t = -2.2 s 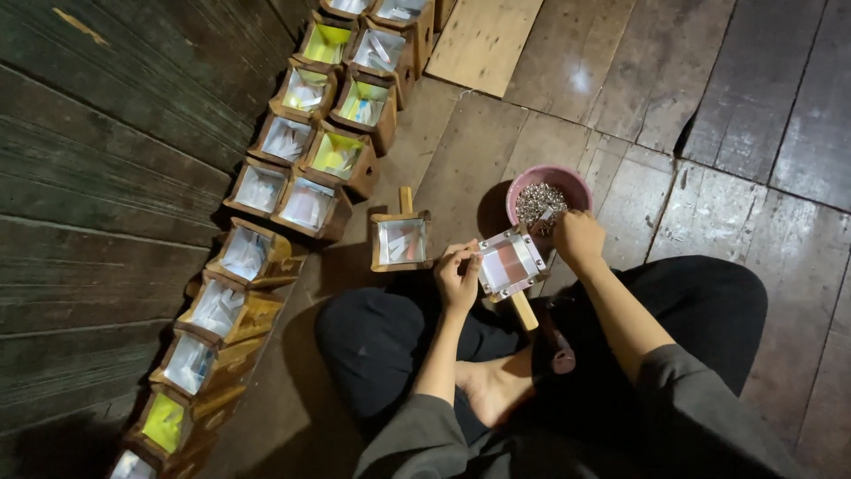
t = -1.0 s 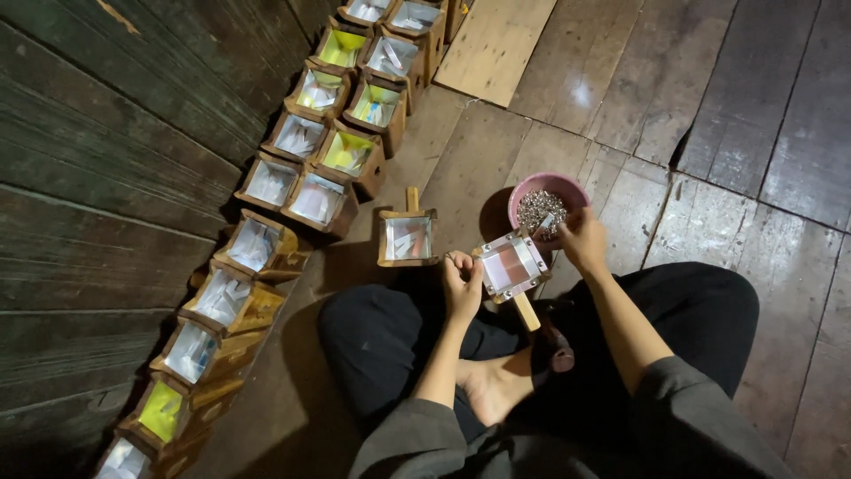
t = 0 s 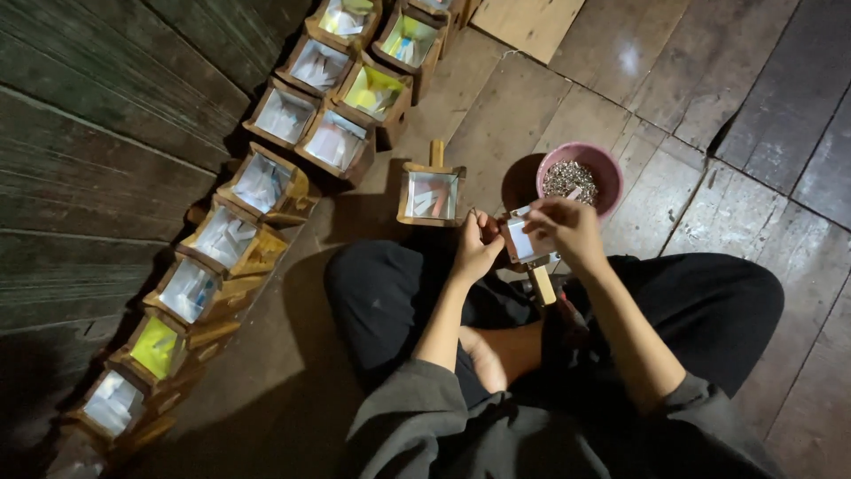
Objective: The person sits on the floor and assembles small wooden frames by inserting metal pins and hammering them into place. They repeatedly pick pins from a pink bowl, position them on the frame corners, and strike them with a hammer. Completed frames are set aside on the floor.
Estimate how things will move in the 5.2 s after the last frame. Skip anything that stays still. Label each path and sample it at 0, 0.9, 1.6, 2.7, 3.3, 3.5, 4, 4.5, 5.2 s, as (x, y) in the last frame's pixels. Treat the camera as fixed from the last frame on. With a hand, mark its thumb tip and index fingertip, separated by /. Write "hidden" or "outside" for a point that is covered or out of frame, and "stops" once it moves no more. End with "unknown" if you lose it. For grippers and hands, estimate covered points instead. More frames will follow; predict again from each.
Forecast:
claw hammer with red and black handle: (569, 313) (569, 313) (567, 304) (574, 242) (568, 233) (551, 243) (560, 236) (538, 256) (584, 249)
left hand: (501, 238)/(487, 228) (503, 238)/(487, 227) (503, 236)/(486, 226) (506, 236)/(486, 226) (504, 237)/(484, 229) (507, 236)/(484, 229) (540, 275)/(499, 218) stops
right hand: (530, 216)/(531, 210) (505, 228)/(508, 230) (568, 281)/(580, 282) (562, 282)/(576, 236) (555, 266)/(562, 237) (546, 278)/(545, 245) (556, 278)/(557, 237) (542, 289)/(537, 251) (562, 270)/(574, 269)

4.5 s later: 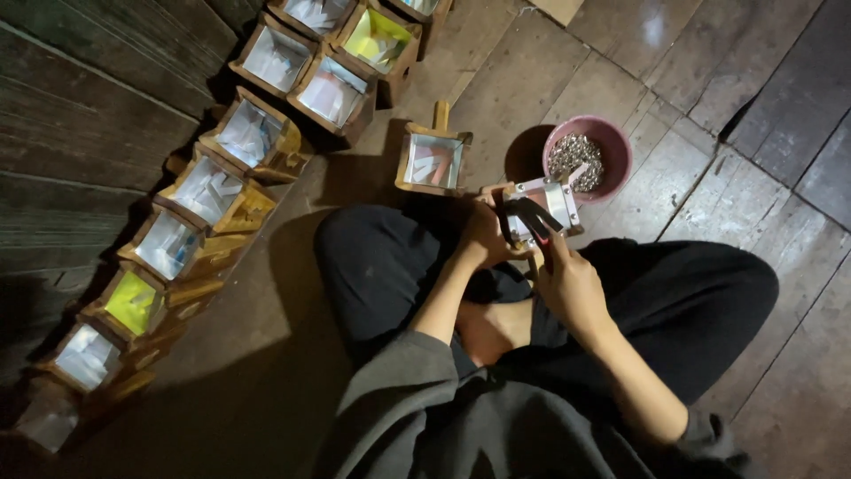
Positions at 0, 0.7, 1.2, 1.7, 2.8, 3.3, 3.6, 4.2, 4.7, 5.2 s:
wooden mug-shaped frame with studded metal rim: (537, 216) (535, 214) (540, 217) (545, 215) (541, 208) (721, 89) (761, 94) stops
wooden mug-shaped frame with handle: (433, 161) (433, 161) (433, 161) (433, 161) (434, 163) (454, 181) (474, 181) (483, 179) (476, 184) (510, 200)
claw hammer with red and black handle: (540, 233) (588, 230) (551, 234) (639, 257) (576, 277) stops
left hand: (539, 251)/(505, 200) (541, 250)/(498, 208) (543, 257)/(503, 203) (523, 206)/(495, 201) (422, 185)/(389, 177) (433, 191)/(411, 174) (449, 186)/(427, 180) (467, 177)/(441, 173) (465, 190)/(443, 164) (496, 205)/(477, 177)
right hand: (545, 268)/(543, 229) (570, 250)/(583, 250) (553, 268)/(558, 249) (618, 274)/(622, 266) (531, 258)/(534, 262) (680, 129)/(658, 157) (704, 132)/(705, 140) (610, 161)/(610, 149) (581, 180)/(585, 178) (593, 175)/(590, 168)

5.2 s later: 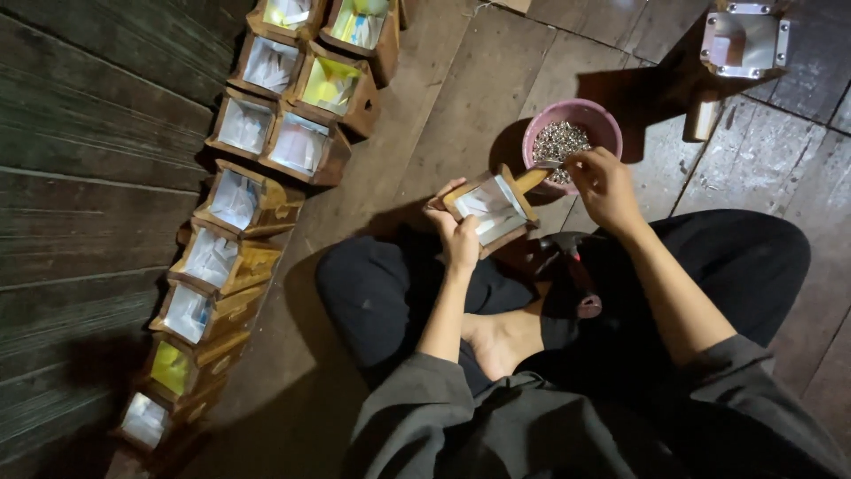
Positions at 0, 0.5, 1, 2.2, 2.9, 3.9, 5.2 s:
claw hammer with red and black handle: (577, 271) (577, 271) (577, 271) (577, 271) (577, 271) (577, 271) (642, 194)
small flat metal strip: (549, 165) (508, 216) (506, 219) (524, 205) (524, 211) (532, 209) hidden
left hand: (475, 218)/(449, 195) (464, 206)/(435, 199) (501, 238)/(488, 243) (532, 229)/(516, 232) (531, 227)/(510, 228) (538, 183)/(538, 180) (537, 187)/(549, 184)
right hand: (569, 168)/(565, 161) (524, 211)/(523, 206) (515, 210)/(517, 208) (528, 205)/(536, 192) (530, 208)/(536, 194) (528, 208)/(535, 190) (615, 237)/(626, 197)

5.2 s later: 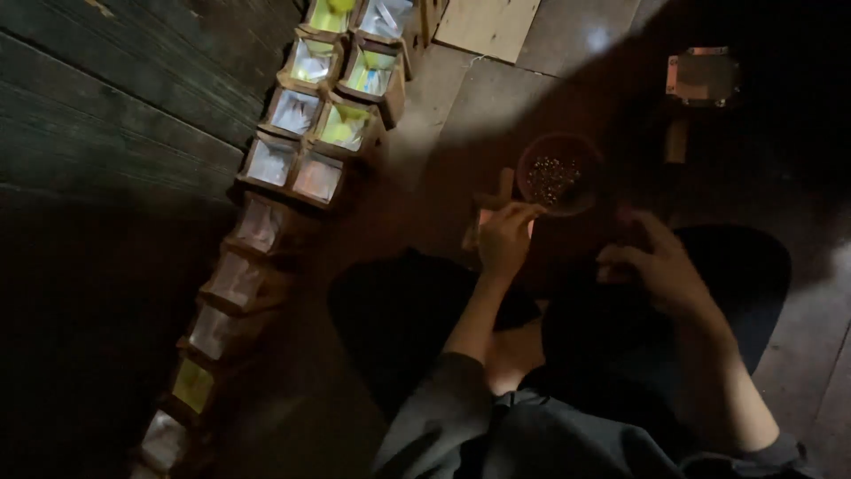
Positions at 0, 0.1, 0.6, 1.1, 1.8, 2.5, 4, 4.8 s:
claw hammer with red and black handle: (625, 213) (643, 195) (571, 225) (615, 203) (576, 224) (578, 223) (552, 311) (552, 311)
left hand: (531, 211)/(542, 208) (533, 210)/(541, 207) (531, 213)/(536, 211) (532, 212)/(540, 209) (528, 209)/(539, 206) (533, 206)/(539, 205) (528, 225)/(518, 203) (534, 224)/(518, 202)
right hand: (604, 253)/(613, 217) (621, 249)/(641, 204) (582, 273)/(577, 230) (609, 257)/(619, 209) (587, 271)/(582, 234) (583, 271)/(584, 241) (542, 219)/(530, 207) (568, 198)/(568, 187)

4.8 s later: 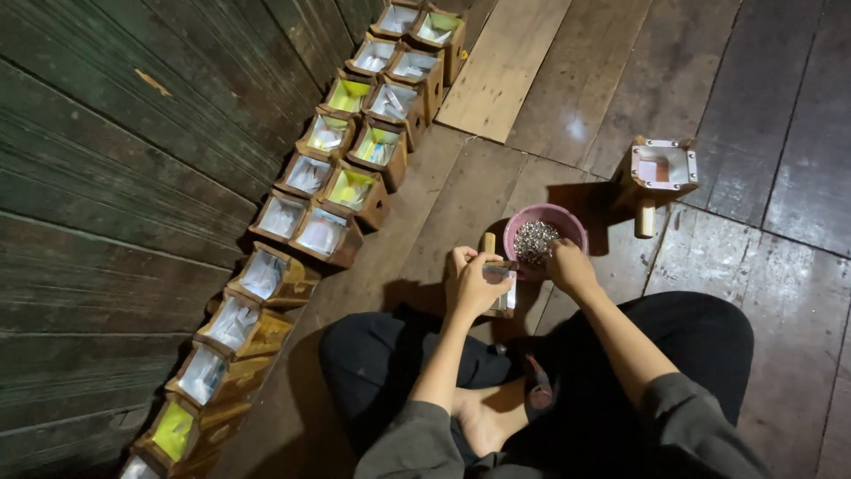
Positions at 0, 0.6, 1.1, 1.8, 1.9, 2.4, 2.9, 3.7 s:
claw hammer with red and black handle: (532, 370) (532, 370) (532, 370) (532, 370) (532, 370) (532, 370) (530, 341) (539, 290)
right hand: (551, 261)/(550, 251) (554, 255)/(557, 249) (528, 262)/(533, 252) (506, 273)/(519, 272) (504, 273)/(519, 273) (538, 275)/(547, 293) (524, 355)/(532, 349) (543, 328)/(543, 290)

